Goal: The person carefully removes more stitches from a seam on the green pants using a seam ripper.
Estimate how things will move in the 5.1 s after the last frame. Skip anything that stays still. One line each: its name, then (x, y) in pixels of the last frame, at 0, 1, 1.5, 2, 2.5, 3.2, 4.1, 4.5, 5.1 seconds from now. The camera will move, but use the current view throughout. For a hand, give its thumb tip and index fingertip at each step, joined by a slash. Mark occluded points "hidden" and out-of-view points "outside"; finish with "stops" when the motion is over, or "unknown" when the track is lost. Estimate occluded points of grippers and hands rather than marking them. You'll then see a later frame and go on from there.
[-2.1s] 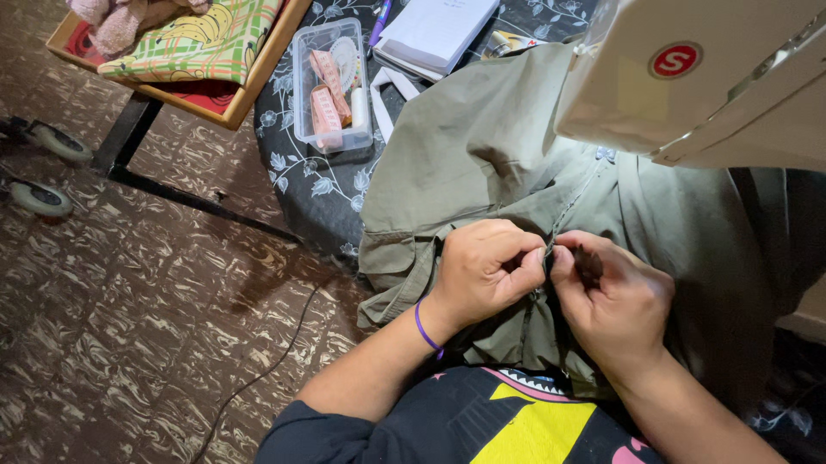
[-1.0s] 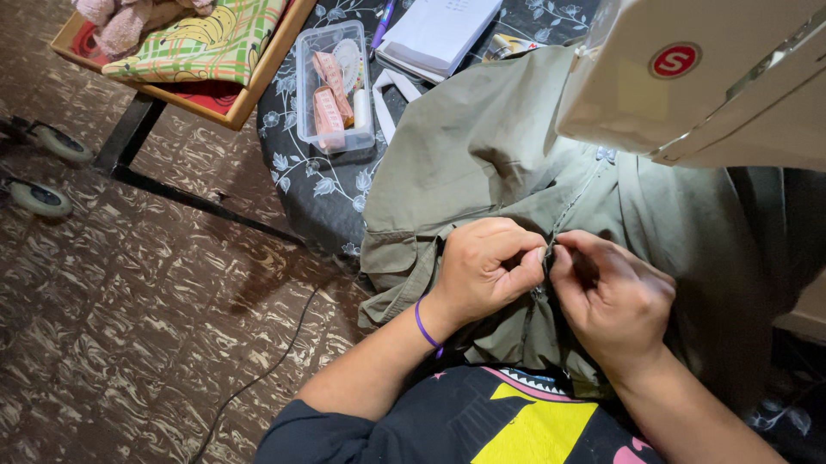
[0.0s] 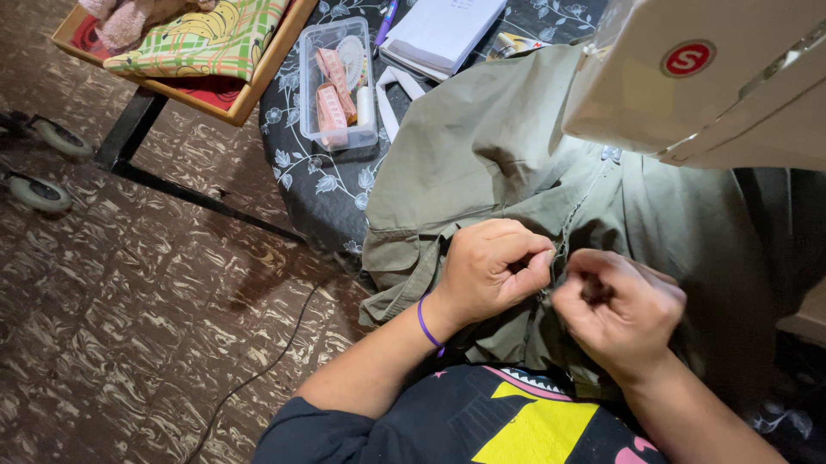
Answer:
yellow and black thread snips: (594, 290) (569, 251) (569, 252) (577, 262) (574, 254) stops
right hand: (577, 275)/(568, 270) (571, 256)/(579, 283) (569, 257)/(583, 287) (573, 269)/(564, 267) (568, 259)/(592, 297) (565, 258)/(589, 299) (567, 263)/(558, 267) (565, 262)/(557, 268) (569, 261)/(563, 261)

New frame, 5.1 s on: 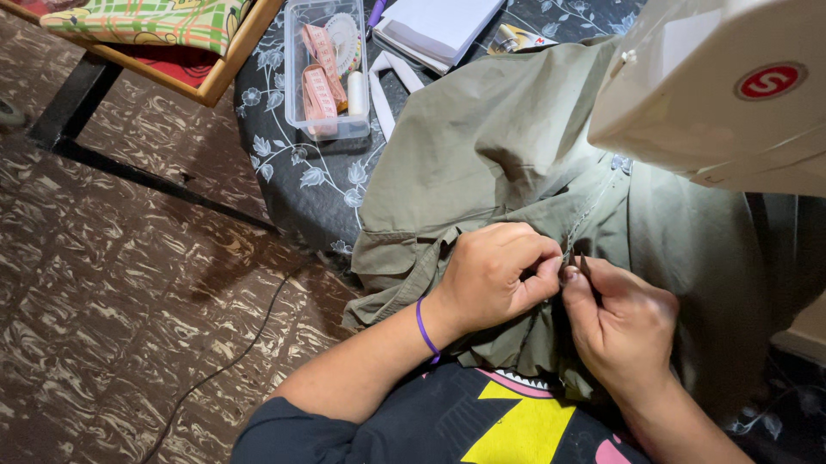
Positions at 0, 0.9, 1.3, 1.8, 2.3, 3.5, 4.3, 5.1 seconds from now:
yellow and black thread snips: (580, 264) (575, 265) (572, 263) (594, 258) (575, 265) (611, 258) (603, 266) (594, 276)
right hand: (574, 271)/(566, 270) (569, 273)/(561, 275) (568, 269)/(561, 280) (588, 261)/(578, 266) (569, 271)/(569, 294) (590, 259)/(602, 237) (575, 259)/(574, 273) (576, 265)/(580, 279)

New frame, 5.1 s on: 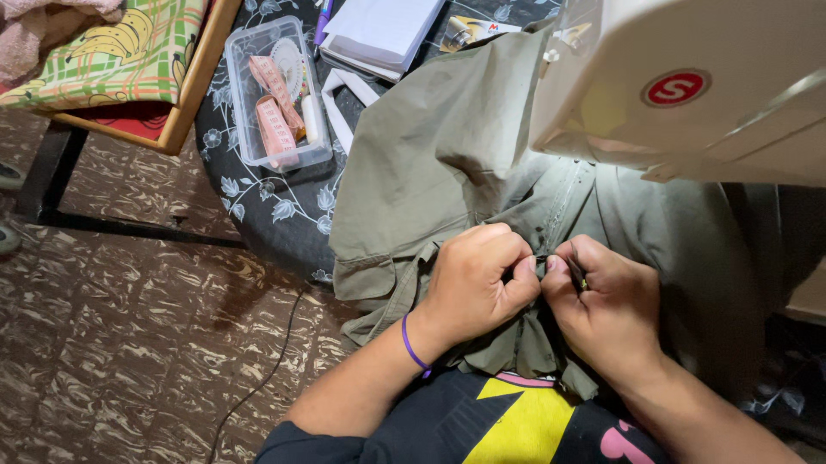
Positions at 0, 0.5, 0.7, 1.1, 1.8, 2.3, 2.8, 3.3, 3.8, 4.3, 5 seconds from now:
olive green pants: (539, 226) (537, 225) (535, 226) (544, 232) (549, 250) (539, 241) (536, 237) (526, 241) (532, 243) (533, 244) (542, 241)
yellow and black thread snips: (577, 272) (581, 274) (584, 271) (586, 283) (690, 386) (574, 275) (586, 284) (606, 304) (583, 307) (592, 313) (580, 319)
left hand: (528, 258)/(518, 268) (518, 254)/(508, 272) (525, 257)/(515, 275) (511, 248)/(503, 266) (528, 259)/(531, 239) (522, 255)/(510, 249) (538, 291)/(552, 261) (546, 297)/(536, 288) (544, 303)/(542, 292) (537, 304)/(544, 295) (535, 256)/(548, 236)
right hand: (556, 263)/(563, 276) (560, 254)/(563, 277) (558, 251)/(555, 272) (554, 286)/(570, 275) (708, 395)/(652, 370) (539, 268)/(538, 268) (549, 270)/(546, 279) (603, 318)/(578, 289) (591, 329)/(596, 274) (565, 318)/(588, 274) (594, 288)/(548, 312)

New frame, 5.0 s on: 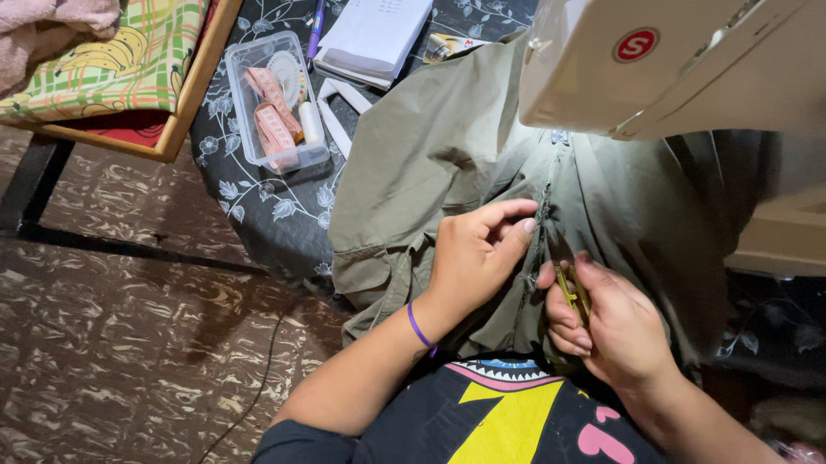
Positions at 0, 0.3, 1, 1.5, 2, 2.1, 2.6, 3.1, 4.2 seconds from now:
olive green pants: (532, 213) (541, 212) (549, 216) (547, 217) (550, 218) (550, 219) (552, 235) (553, 241) (563, 257)
yellow and black thread snips: (569, 284) (576, 263) (553, 241) (551, 223) (562, 231) (578, 243) (729, 317) hidden (778, 321)
left hand: (528, 225)/(536, 209) (540, 222)/(544, 212) (527, 218)/(532, 210) (526, 219)/(531, 211) (526, 219)/(529, 210) (525, 217)/(528, 211) (552, 245)/(548, 198) (541, 236)/(541, 209) outside
right hand: (579, 255)/(541, 281) (562, 271)/(576, 243) (534, 252)/(568, 236) (534, 230)/(563, 217) (542, 234)/(565, 224) (555, 249)/(582, 238) (736, 315)/(740, 313) (739, 295)/(734, 279) outside

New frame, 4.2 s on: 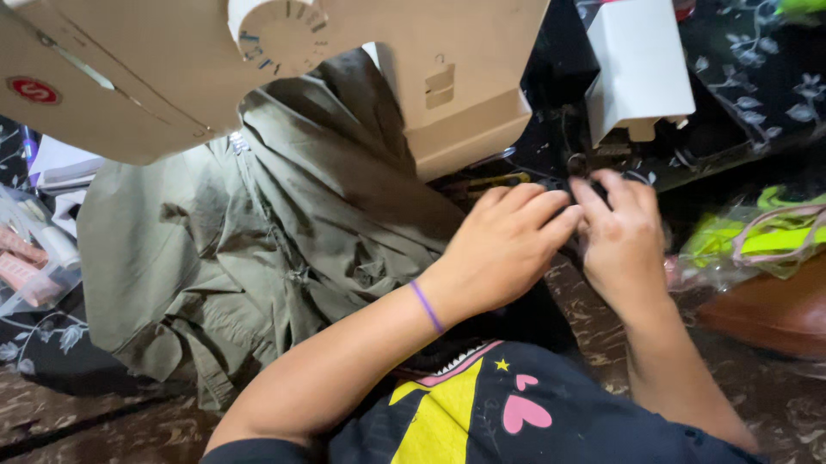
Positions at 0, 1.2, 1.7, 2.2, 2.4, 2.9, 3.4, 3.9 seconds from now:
silver metal scissors: (577, 157) (526, 277) (350, 280) (375, 261) (364, 288) (331, 228) (363, 172) (352, 184)
left hand: (555, 240)/(574, 216) (500, 261)/(527, 243) (330, 297)/(340, 275) (275, 245)/(249, 228) (284, 232)/(276, 219) (281, 237)/(275, 222) (266, 251)/(284, 226) (303, 247)/(306, 247)
right hand: (579, 213)/(574, 182) (549, 348)/(537, 345) (405, 332)/(411, 290) (378, 333)/(402, 329) (366, 387)/(390, 345) (324, 257)/(339, 233) (356, 223)/(366, 216) (352, 233)/(358, 225)

